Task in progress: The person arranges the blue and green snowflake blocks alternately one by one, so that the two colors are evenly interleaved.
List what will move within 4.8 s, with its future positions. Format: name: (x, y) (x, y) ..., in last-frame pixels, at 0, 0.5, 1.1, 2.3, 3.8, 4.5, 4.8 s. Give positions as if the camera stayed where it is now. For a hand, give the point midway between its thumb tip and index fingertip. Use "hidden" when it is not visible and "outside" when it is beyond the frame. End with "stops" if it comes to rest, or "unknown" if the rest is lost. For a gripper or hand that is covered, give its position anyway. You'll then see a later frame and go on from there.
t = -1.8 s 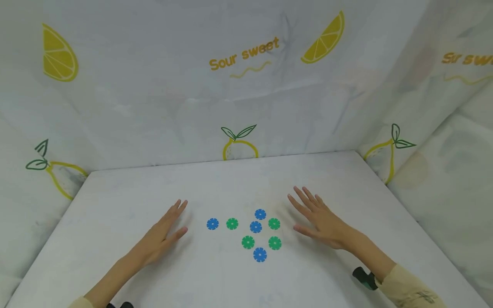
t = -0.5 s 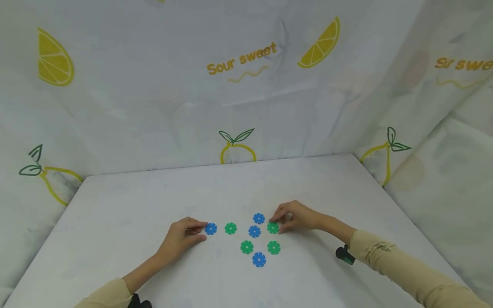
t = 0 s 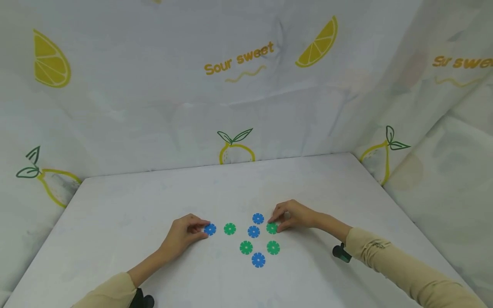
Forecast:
blue snowflake block: (210, 229) (210, 229) (209, 228) (198, 197) (199, 188) stops
left hand: (213, 231) (215, 231) (214, 229) (201, 198) (203, 189) stops

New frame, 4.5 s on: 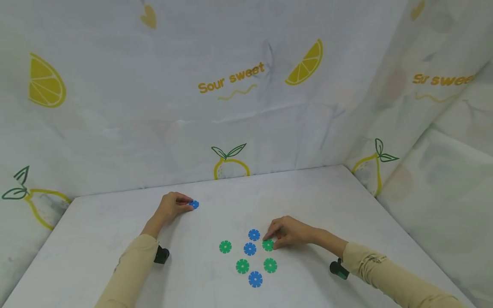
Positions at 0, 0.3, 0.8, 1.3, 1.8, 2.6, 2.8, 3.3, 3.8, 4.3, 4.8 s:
green snowflake block: (268, 245) (268, 245) (268, 245) (268, 245) (268, 245) (267, 241) (267, 236) (270, 216) (262, 209) (249, 203) (232, 201)
right hand: (274, 246) (274, 246) (274, 246) (274, 246) (273, 247) (272, 242) (274, 236) (277, 219) (268, 212) (255, 206) (238, 203)

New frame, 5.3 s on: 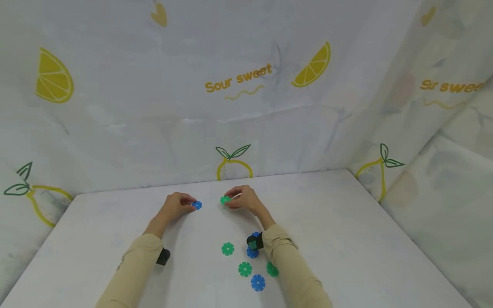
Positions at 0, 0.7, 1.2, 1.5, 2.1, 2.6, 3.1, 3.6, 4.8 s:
green snowflake block: (226, 200) (217, 202) (210, 203) stops
left hand: (200, 206) (200, 206) (201, 206) (201, 205) (200, 206) (200, 206) (206, 202) (210, 203) (211, 204)
right hand: (231, 202) (222, 202) (215, 204) (214, 204) (213, 204) (213, 204) (221, 194) (241, 203) (268, 235)

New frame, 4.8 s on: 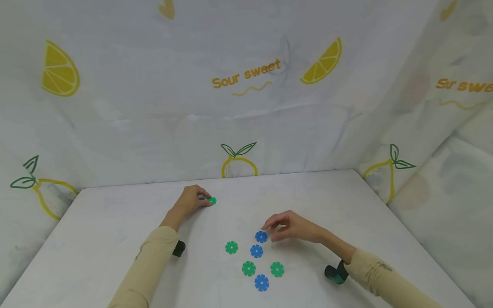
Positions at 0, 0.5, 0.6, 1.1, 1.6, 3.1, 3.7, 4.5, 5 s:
blue snowflake block: (261, 236) (261, 236) (261, 236) (261, 236) (261, 236) (264, 203) (254, 200) (243, 196) (231, 195)
right hand: (273, 235) (268, 235) (267, 236) (266, 238) (267, 238) (270, 206) (261, 201) (249, 197) (237, 196)

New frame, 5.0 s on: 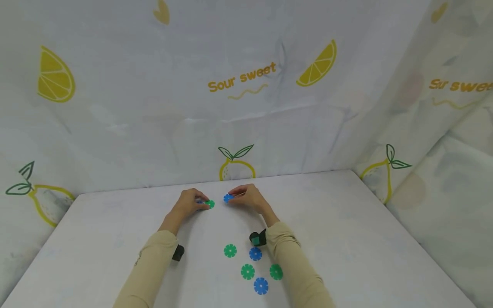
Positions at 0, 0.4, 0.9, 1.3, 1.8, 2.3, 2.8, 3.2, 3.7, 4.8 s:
blue snowflake block: (229, 198) (223, 200) (220, 202) stops
left hand: (213, 205) (213, 205) (213, 205) (214, 205) (214, 205) (213, 205) (215, 202) (224, 203) stops
right hand: (235, 199) (229, 200) (226, 202) (227, 203) (227, 203) (226, 203) (227, 201) (239, 200) (243, 229) (235, 250)

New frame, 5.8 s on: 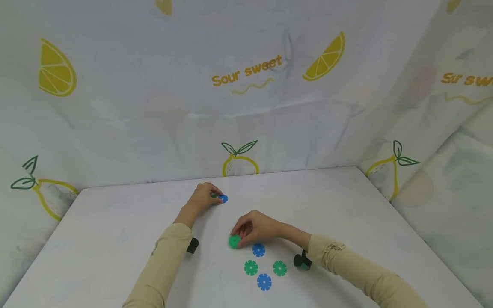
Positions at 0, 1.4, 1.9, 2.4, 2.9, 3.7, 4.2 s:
green snowflake block: (234, 241) (258, 201) (250, 197) (239, 196) (233, 197) stops
right hand: (240, 243) (266, 203) (256, 198) (245, 196) (239, 197) stops

